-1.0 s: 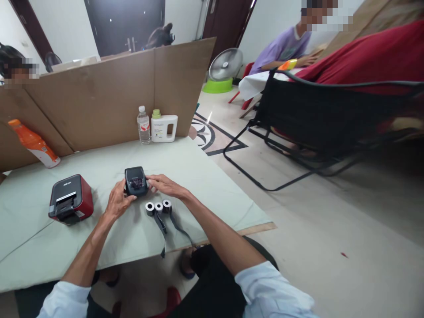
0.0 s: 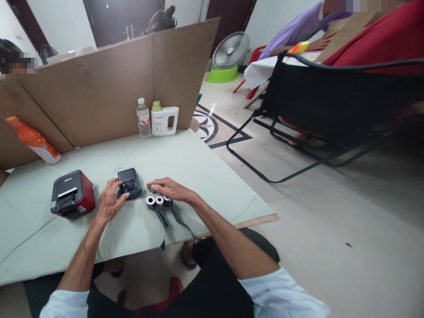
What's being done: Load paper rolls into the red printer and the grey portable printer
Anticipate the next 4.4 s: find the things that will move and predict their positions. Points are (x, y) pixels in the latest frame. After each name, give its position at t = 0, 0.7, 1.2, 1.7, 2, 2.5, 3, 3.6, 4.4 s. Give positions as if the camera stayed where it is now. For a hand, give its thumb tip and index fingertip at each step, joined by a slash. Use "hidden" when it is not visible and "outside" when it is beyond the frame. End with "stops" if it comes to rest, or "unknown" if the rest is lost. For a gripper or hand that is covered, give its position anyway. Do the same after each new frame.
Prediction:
left hand: (126, 193)/(124, 183) (123, 189)/(124, 183) (124, 178)/(125, 176) (124, 192)/(121, 179) (122, 190)/(121, 181) (118, 186)/(121, 183) (117, 184)/(120, 182) (116, 182)/(118, 181) (120, 182)/(120, 173)

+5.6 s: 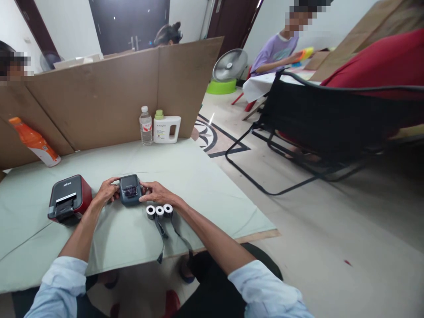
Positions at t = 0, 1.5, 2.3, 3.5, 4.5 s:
left hand: (120, 189)/(122, 178) (124, 189)/(126, 178) (123, 190)/(123, 177) (122, 185)/(123, 174) (124, 184)/(131, 182)

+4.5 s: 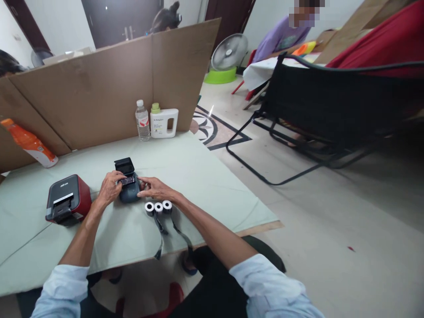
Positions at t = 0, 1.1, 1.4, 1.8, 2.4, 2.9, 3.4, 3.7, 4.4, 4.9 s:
thin paper roll with dark core: (128, 180) (159, 177) (165, 189) (171, 190) stops
white paper roll with long dark tail: (150, 208) (150, 208) (150, 208) (150, 208) (150, 208) (145, 210) (140, 204) (139, 205) stops
white paper roll with short dark tail: (158, 208) (158, 208) (158, 208) (158, 208) (158, 208) (158, 208) (158, 208) (158, 208) (154, 198) (146, 182)
left hand: (121, 182)/(128, 179) (155, 181)/(156, 180) (157, 189)/(166, 189) (166, 193)/(177, 189) (141, 208)/(147, 208) (146, 216)/(153, 208) (141, 207)/(155, 199) (153, 209)/(166, 205) (151, 203)/(158, 199) (147, 188)/(146, 181)
right hand: (137, 196)/(133, 184) (166, 174)/(168, 176) (176, 188)/(175, 190) (177, 189)/(179, 191) (175, 186)/(178, 188) (175, 186)/(176, 188) (174, 186)/(176, 187) (174, 184)/(176, 185) (166, 177)/(165, 180) (160, 179)/(157, 181)

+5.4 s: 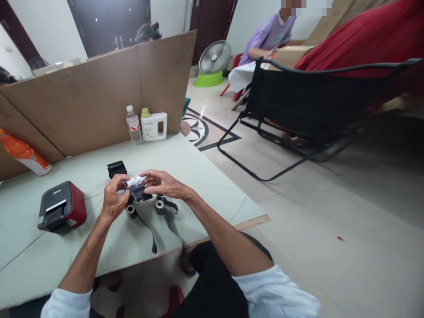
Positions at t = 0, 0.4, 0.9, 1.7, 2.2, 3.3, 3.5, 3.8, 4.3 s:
white paper roll with short dark tail: (134, 182) (114, 175) (122, 183) (128, 182) (127, 192) (130, 192) (130, 192) (130, 194) (122, 180)
left hand: (128, 189)/(131, 181) (110, 182)/(112, 176) (116, 189)/(119, 184) (121, 191)/(126, 189) (129, 205)/(129, 188) (126, 202)/(136, 178) (128, 202)/(129, 175) (123, 199)/(142, 187) (119, 187)/(124, 177)
right hand: (145, 193)/(139, 179) (142, 189)/(134, 178) (134, 191)/(124, 183) (142, 162)/(130, 181) (128, 192)/(126, 194) (130, 192)/(128, 193) (134, 192)/(129, 194) (132, 197)/(129, 195) (126, 186)/(122, 177)

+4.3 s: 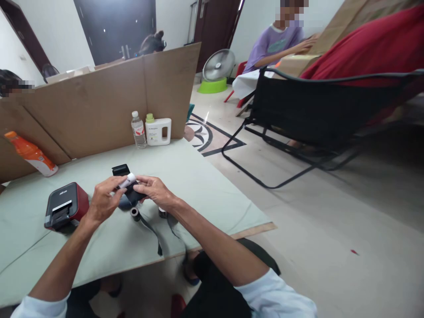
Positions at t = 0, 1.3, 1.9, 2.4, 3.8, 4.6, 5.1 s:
grey portable printer: (125, 193) (125, 193) (125, 193) (125, 193) (125, 196) (126, 193) (132, 182)
left hand: (125, 188)/(130, 179) (119, 191)/(121, 186) (121, 190)/(124, 188) unknown
right hand: (132, 187)/(127, 179) (131, 195)/(128, 197) (131, 199)/(130, 203) (130, 200)/(130, 203) (134, 206)/(128, 190) (146, 182)/(143, 172) (161, 167)/(158, 162)

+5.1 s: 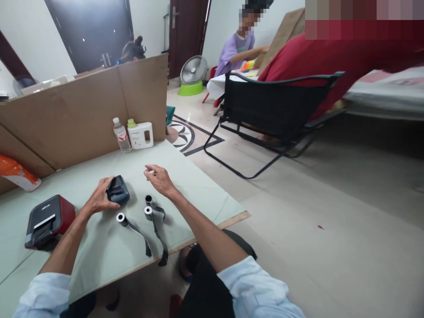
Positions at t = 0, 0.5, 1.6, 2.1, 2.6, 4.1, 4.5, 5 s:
grey portable printer: (118, 190) (141, 179) (137, 186) stops
red and black printer: (49, 223) (49, 223) (46, 232) (65, 217) (97, 205) (98, 202) stops
left hand: (119, 205)/(116, 177) (141, 194)/(136, 167) (52, 246)/(43, 229) (74, 232)/(63, 212) (105, 220)/(93, 198) (91, 220)/(90, 208) stops
right hand: (144, 172)/(142, 167) (148, 170)/(146, 166) (61, 248)/(66, 221) (74, 241)/(69, 223) (107, 220)/(100, 208) (112, 213)/(107, 207) stops

